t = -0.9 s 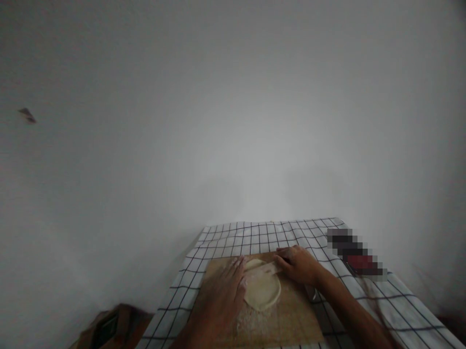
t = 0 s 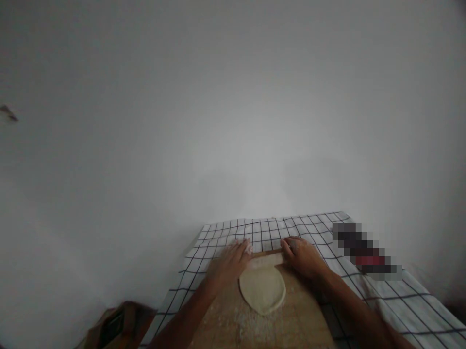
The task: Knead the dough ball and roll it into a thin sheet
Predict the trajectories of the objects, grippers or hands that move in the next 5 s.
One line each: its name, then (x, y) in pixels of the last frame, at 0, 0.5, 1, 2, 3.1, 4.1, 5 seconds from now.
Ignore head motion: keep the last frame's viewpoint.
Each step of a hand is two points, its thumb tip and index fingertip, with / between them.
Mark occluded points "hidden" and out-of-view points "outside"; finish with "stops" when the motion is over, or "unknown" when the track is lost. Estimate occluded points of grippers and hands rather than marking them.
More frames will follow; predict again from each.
wooden rolling pin: (266, 261) (268, 260) (270, 279) (275, 286) (270, 277) (271, 285) (285, 301)
left hand: (246, 257)/(253, 247) (247, 262)/(252, 255) (260, 328)/(259, 291) (251, 273)/(258, 257) (249, 263)/(255, 253) (252, 288)/(254, 269) (270, 343)/(270, 299)
right hand: (283, 241)/(283, 250) (288, 244)/(281, 248) (281, 251)/(282, 260) (281, 271)/(291, 284) (282, 248)/(281, 254) (281, 261)/(277, 261) (283, 261)/(281, 265)

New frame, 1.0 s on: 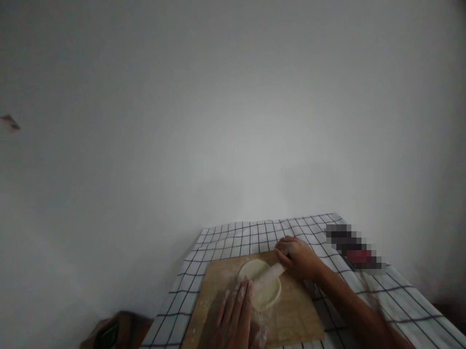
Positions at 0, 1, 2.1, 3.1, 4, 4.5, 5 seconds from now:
wooden rolling pin: (267, 277) (271, 284) (266, 276) (267, 283) (280, 297) (275, 274) (274, 265)
left hand: (257, 324)/(255, 288) (248, 273)/(255, 257) (247, 263)/(252, 254) (249, 287)/(251, 269) (266, 336)/(265, 295) (259, 265)/(262, 253) (258, 253)/(265, 247)
right hand: (276, 250)/(278, 259) (276, 269)/(286, 282) (278, 248)/(277, 254) (276, 260)/(273, 261) (278, 260)/(277, 264) (279, 250)/(281, 255) (286, 250)/(285, 252)

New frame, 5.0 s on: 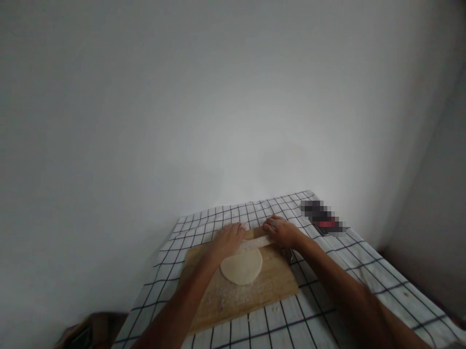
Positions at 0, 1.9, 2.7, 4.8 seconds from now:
wooden rolling pin: (255, 243) (266, 256) (257, 242) (265, 249)
left hand: (240, 234)/(246, 228) (253, 267)/(257, 247) (248, 223)/(248, 220) (262, 251)/(252, 234)

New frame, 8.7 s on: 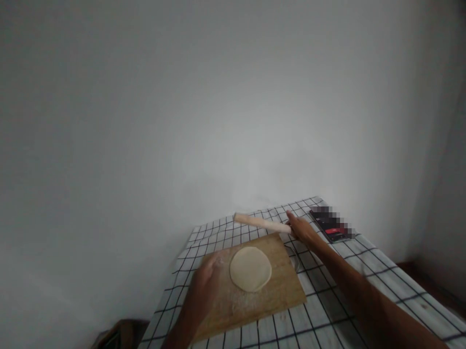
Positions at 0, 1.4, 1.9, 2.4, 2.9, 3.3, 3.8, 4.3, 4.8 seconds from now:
wooden rolling pin: (267, 225) (263, 212) (262, 213) (261, 214) stops
flat round dough sheet: (250, 269) (243, 266) (241, 265) (242, 265) (240, 265) (245, 267) (249, 266) stops
left hand: (222, 261)/(230, 253) (242, 249)/(246, 249) (243, 247)/(244, 252) (240, 246)/(240, 256) (242, 249)/(250, 241) (249, 249)/(253, 250) (250, 241)/(252, 247) (251, 256)/(252, 259) (255, 241)/(251, 251)
right hand: (286, 212)/(284, 232) (264, 228)/(272, 234) (264, 228)/(273, 235) (264, 229)/(271, 236) (263, 229)/(272, 236) (263, 229)/(272, 236) (263, 230)/(271, 236) stops

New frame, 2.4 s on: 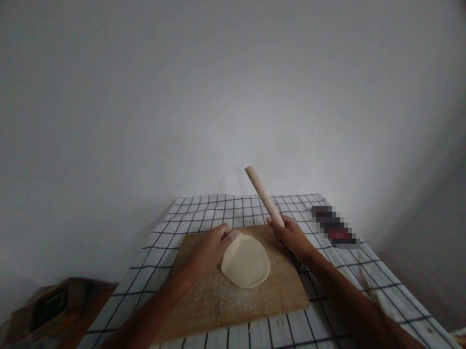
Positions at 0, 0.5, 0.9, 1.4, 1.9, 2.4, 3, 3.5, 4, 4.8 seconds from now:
wooden rolling pin: (267, 202) (267, 202) (267, 202) (268, 203) (266, 201) (264, 202) (263, 204) (261, 205) (256, 209) (257, 208)
flat round dough sheet: (245, 261) (247, 262) (247, 262) (249, 261) (251, 264) (247, 265) (247, 268) (252, 271) stops
left hand: (237, 232)/(233, 243) (240, 237)/(250, 229) (246, 237)/(249, 239) (249, 229)/(249, 235) (248, 247)/(248, 250) (255, 231)/(247, 240) (257, 252)/(246, 250) (255, 253)/(253, 244) (262, 265)/(255, 266) (261, 247)/(256, 247)
right hand: (269, 219)/(274, 228) (269, 220)/(275, 228) (269, 220)/(275, 228) (270, 220)/(274, 228) (270, 220)/(272, 228) (267, 221)/(271, 231) (267, 222)/(269, 231) (265, 222)/(267, 231) stops

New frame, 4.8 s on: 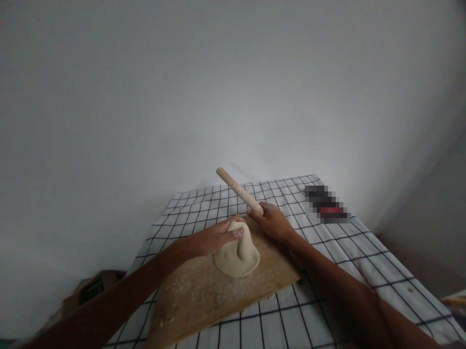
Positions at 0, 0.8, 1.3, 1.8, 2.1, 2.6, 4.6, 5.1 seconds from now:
wooden rolling pin: (244, 195) (242, 198) (241, 200) (234, 202) (248, 197) (239, 201) stops
flat round dough sheet: (237, 252) (233, 253) (237, 254) (231, 253) (231, 253) hidden (239, 255) (221, 237)
left hand: (245, 231)/(244, 231) (241, 229)/(239, 225) (240, 277)/(233, 269) (194, 339)/(201, 294) (195, 277)/(203, 266) unknown
right hand: (249, 211)/(256, 218) (248, 214)/(255, 220) (248, 216)/(256, 222) (246, 220)/(252, 221) (255, 213)/(261, 216) (247, 217)/(253, 222) stops

